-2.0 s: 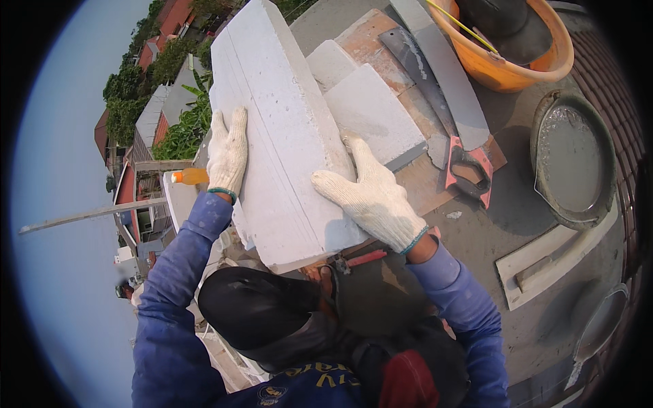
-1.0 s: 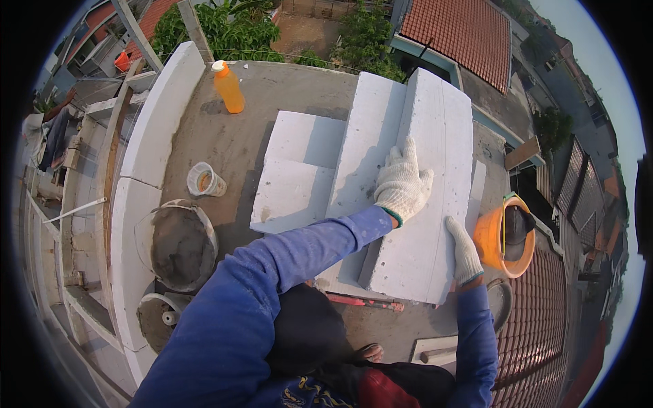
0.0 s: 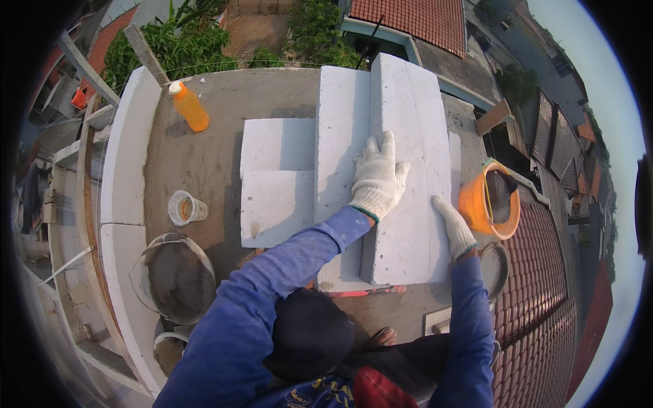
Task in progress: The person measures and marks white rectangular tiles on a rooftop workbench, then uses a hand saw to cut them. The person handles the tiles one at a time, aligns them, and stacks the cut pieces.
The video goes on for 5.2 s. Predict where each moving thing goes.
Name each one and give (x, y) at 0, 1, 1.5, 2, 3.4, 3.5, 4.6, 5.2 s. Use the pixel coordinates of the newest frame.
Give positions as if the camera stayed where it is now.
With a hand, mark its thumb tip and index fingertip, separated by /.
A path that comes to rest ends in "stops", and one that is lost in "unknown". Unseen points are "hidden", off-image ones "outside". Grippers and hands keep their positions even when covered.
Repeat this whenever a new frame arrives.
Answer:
long white block with pencil line: (408, 168) (405, 180) (402, 178) (342, 166) (313, 165) (311, 168) (339, 200) (348, 206)
long white block with smudges: (342, 158) (342, 158) (342, 158) (342, 158) (368, 208) (370, 210) (380, 156) (380, 156)
left hand: (402, 165)/(383, 133) (406, 158)/(402, 124) (446, 146)/(438, 136) (373, 110)/(352, 101) (290, 131)/(261, 142) (291, 133)/(259, 143) (302, 186)/(307, 193) (313, 222)/(322, 222)
right hand: (435, 199)/(430, 199) (428, 193)/(430, 187) (425, 196)/(430, 186) (447, 178)/(453, 171) (393, 210)/(425, 202) (388, 213)/(421, 207) (392, 205)/(404, 198) (404, 203)/(402, 191)

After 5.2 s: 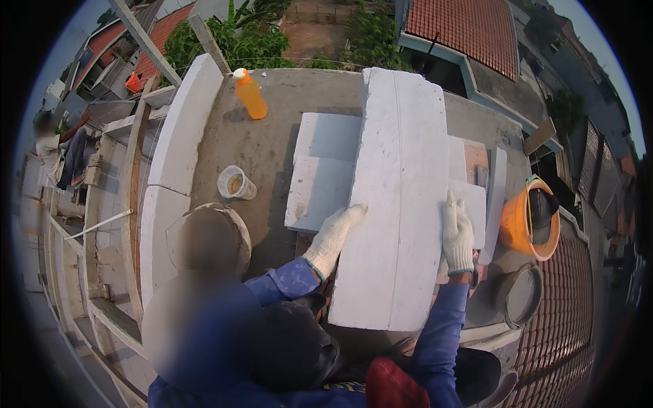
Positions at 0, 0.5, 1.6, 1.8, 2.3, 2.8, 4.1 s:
long white block with pencil line: (396, 199) (370, 168) (358, 163) (355, 164) (350, 165) (357, 162) (379, 161)
left hand: (360, 207)/(368, 213) (336, 159)/(345, 166) (324, 155)/(332, 161) (321, 155)/(333, 161) (322, 157)/(335, 163) (323, 161)/(335, 166) (432, 158)/(405, 146)
right hand: (449, 203)/(448, 194) (414, 156)/(415, 154) (407, 198)/(421, 187) (402, 199)/(416, 187) (397, 202)/(409, 187) (401, 201)/(413, 185) (422, 102)/(427, 100)

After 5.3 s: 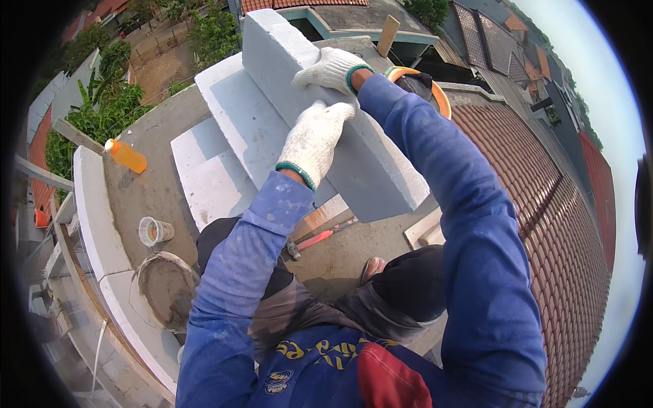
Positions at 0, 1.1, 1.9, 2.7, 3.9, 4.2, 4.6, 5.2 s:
long white block with pencil line: (332, 122) (423, 248) (392, 236) stops
long white block with smudges: (253, 122) (253, 122) (253, 122) (253, 122) (262, 136) (250, 145) (213, 168) (162, 214)
left hand: (334, 131)/(340, 112) (248, 69)/(235, 71) (194, 190)/(188, 190) (222, 167)/(201, 166) (228, 109)/(233, 117) (213, 117)/(224, 122) (173, 148)/(181, 148) (129, 143)/(125, 150)
right hand: (298, 86)/(316, 74) (433, 285)/(444, 269) (431, 270)/(442, 260) (369, 175)/(371, 159) (324, 170)/(321, 167) (326, 181)/(324, 172) (301, 194)/(297, 182) (217, 220)/(219, 232)

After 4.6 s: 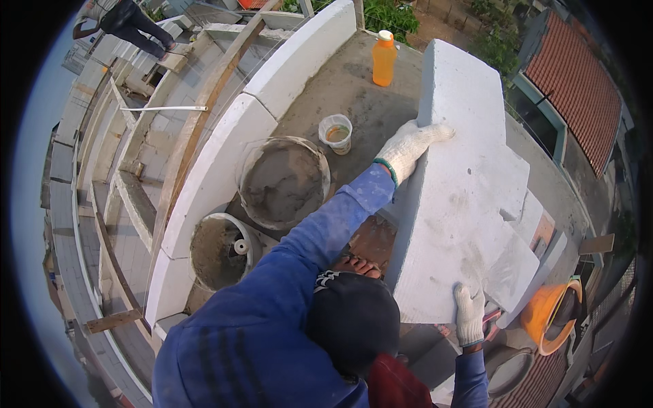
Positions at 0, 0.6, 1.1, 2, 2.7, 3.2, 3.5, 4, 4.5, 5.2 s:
long white block with smudges: (454, 189) (375, 147) (356, 137) (378, 122) (395, 119) (403, 123) stops
short white block offcut: (515, 182) (515, 182) (515, 182) (515, 182) (515, 182) (506, 179) (510, 170) (557, 268) outside outside
left hand: (449, 128)/(444, 129) (432, 72)/(409, 64) (415, 100)/(396, 86) (413, 98)/(395, 84) (451, 125)/(442, 88) (493, 185)/(477, 182) (492, 171)/(484, 174) (524, 262)/(522, 233) (474, 234)/(488, 205) (474, 230)/(487, 202)
right hand: (458, 284)/(463, 268) (393, 206)/(375, 207) (361, 202)/(327, 203) (359, 196)/(343, 195) (530, 206)/(529, 205) (517, 190)/(518, 199) (528, 169)/(526, 176) (561, 298)/(571, 282) outside outside

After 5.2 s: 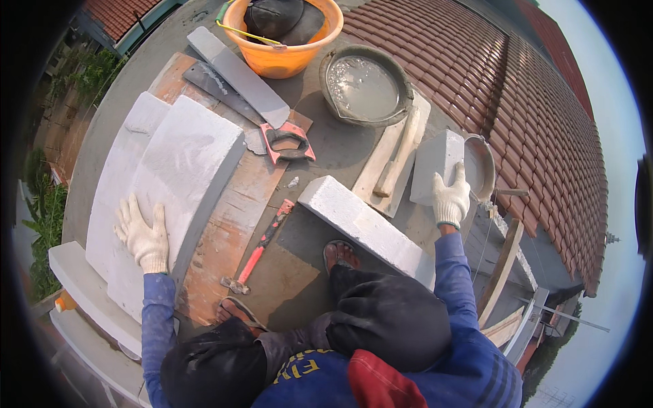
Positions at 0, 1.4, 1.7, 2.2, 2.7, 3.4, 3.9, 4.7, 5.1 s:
long white block with smudges: (92, 301) (92, 301) (92, 301) (92, 301) (92, 301) (92, 301) (92, 301) (92, 301) (109, 307)
long white block with small pits: (173, 189) (173, 189) (173, 189) (166, 219) (180, 215) (190, 209) (214, 171) (147, 141) (155, 143)
short white block offcut: (439, 168) (423, 232) stops
left hand: (158, 206)/(130, 196) (161, 203)/(133, 193) (152, 208)/(132, 197) (159, 306)/(143, 313) (185, 312)/(174, 316) (174, 307)/(192, 288) (260, 275)/(288, 285) (99, 295)/(83, 314) (93, 277)/(77, 298)
right hand: (438, 177)/(461, 165) (314, 199)/(331, 144) (222, 178)/(236, 141) (226, 130)/(258, 107) (212, 97)/(245, 81) (206, 232)/(215, 230) (208, 193)/(227, 176) (132, 167)/(149, 114) (105, 187)/(92, 138)

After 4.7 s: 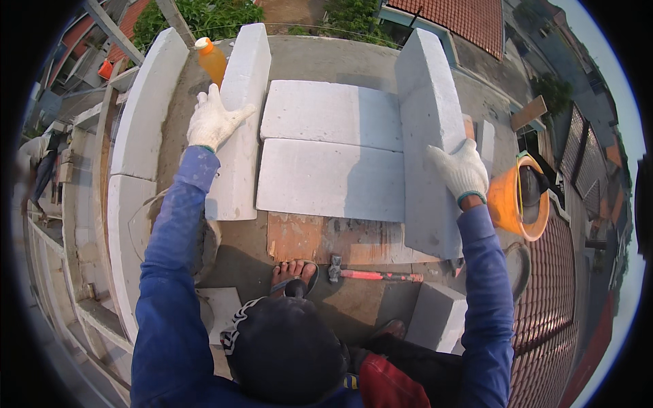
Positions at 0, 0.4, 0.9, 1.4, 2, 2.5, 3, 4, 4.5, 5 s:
long white block with pencil line: (439, 319) (439, 319) (439, 319) (439, 319) (439, 319) (439, 319) (439, 319) (440, 336) (440, 338) (478, 330)
long white block with smudges: (240, 128) (237, 127) (236, 125) (230, 124) (341, 140) (358, 147) (359, 152) (341, 151) (329, 150) (423, 181)
left hand: (251, 111)/(209, 86) (260, 97)/(218, 73) (252, 100)/(219, 69) (253, 81)/(225, 50) (358, 98)/(317, 59) (384, 111)/(343, 59) (393, 115)/(356, 65) (379, 100)/(342, 69) (372, 98)/(337, 65) (463, 328)/(469, 303)
right hand: (432, 151)/(466, 149) (430, 138)/(472, 122) (251, 211)/(240, 223) (222, 224)/(230, 220) (338, 241)/(331, 235) (368, 238)/(344, 236) (444, 329)/(441, 319) (421, 372)/(450, 361) (422, 374)/(446, 362) (454, 370)/(489, 357)

